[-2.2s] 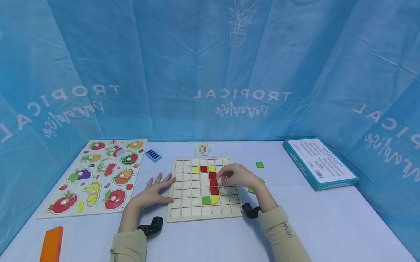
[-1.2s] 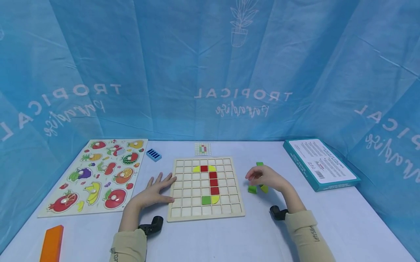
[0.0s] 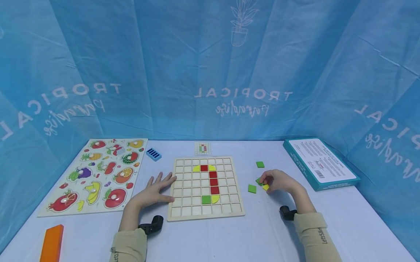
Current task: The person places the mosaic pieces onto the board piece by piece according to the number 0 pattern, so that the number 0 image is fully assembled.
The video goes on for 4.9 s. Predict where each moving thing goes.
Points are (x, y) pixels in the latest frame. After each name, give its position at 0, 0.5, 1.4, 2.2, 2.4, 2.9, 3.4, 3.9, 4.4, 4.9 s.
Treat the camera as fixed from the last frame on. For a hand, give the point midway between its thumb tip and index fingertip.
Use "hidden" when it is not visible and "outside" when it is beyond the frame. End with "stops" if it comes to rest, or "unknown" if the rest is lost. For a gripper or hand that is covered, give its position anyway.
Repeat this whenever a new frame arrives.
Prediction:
yellow quarter-circle tile: (265, 187) (265, 188) (263, 183) (251, 175) (247, 175) (238, 172) (227, 174) (215, 177) (201, 186) (196, 197)
right hand: (258, 188) (259, 188) (255, 182) (246, 174) (242, 173) (232, 170) (221, 173) (209, 176) (196, 184) (192, 195)

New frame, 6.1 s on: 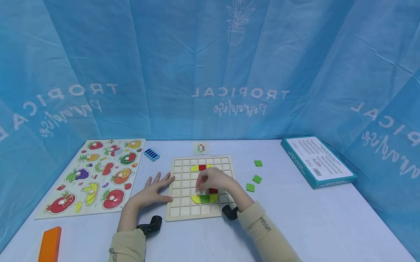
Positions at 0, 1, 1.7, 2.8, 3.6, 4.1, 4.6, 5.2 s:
green square tile: (257, 179) (257, 179) (257, 179) (257, 179) (258, 177) (256, 167) (251, 164) (246, 163)
right hand: (194, 188) (220, 169) (240, 164) (251, 172) (251, 178) (250, 166) (246, 163) (241, 161)

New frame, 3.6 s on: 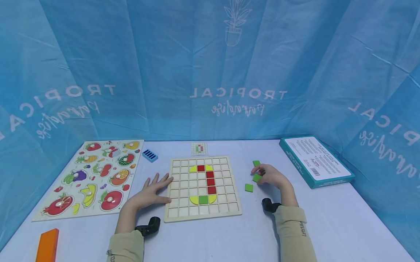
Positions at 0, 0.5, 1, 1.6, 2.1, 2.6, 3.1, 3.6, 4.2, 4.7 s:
green square tile: (257, 178) (254, 167) (249, 164) (244, 163) (230, 162) (216, 162) (198, 168) (193, 173) stops
right hand: (250, 178) (249, 167) (245, 163) (239, 161) (226, 160) (211, 161) (194, 165) (190, 170) (191, 174) (194, 170)

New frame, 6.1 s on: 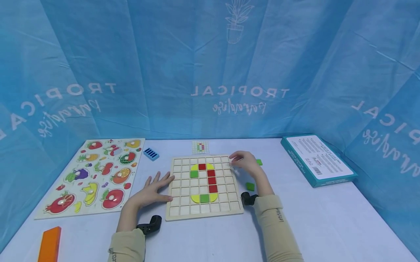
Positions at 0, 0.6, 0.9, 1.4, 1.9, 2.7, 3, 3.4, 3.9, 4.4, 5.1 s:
green square tile: (259, 162) (258, 162) (257, 162) (256, 162) (255, 166) (246, 162) (240, 161) (233, 162) (223, 162) (210, 166) (195, 179)
right hand: (226, 160) (239, 160) (246, 158) (249, 161) (249, 165) (240, 160) (236, 160) (228, 160) (218, 161) (206, 163) (192, 175)

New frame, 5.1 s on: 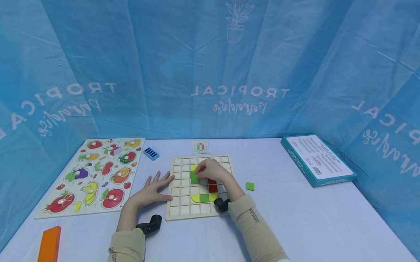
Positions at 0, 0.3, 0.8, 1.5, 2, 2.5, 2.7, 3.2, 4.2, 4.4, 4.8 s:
green square tile: (250, 186) (250, 186) (250, 186) (250, 186) (250, 186) (250, 186) (250, 186) (250, 186) (249, 184) (249, 182) (247, 175)
right hand: (192, 175) (191, 178) (192, 178) (203, 169) (217, 165) (229, 164) (234, 165) (240, 173) (243, 184) (242, 183) (240, 174)

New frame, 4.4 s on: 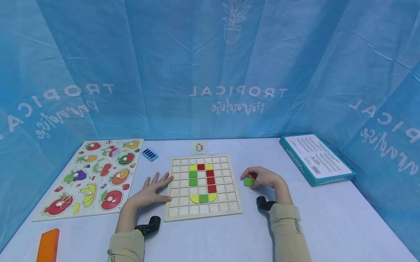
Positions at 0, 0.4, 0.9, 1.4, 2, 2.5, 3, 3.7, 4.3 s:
green square tile: (248, 182) (246, 175) (235, 168) (224, 169) (211, 172) (196, 185) (194, 188) stops
right hand: (241, 183) (239, 174) (231, 167) (221, 168) (208, 171) (193, 181) (190, 185) (192, 186) (223, 169)

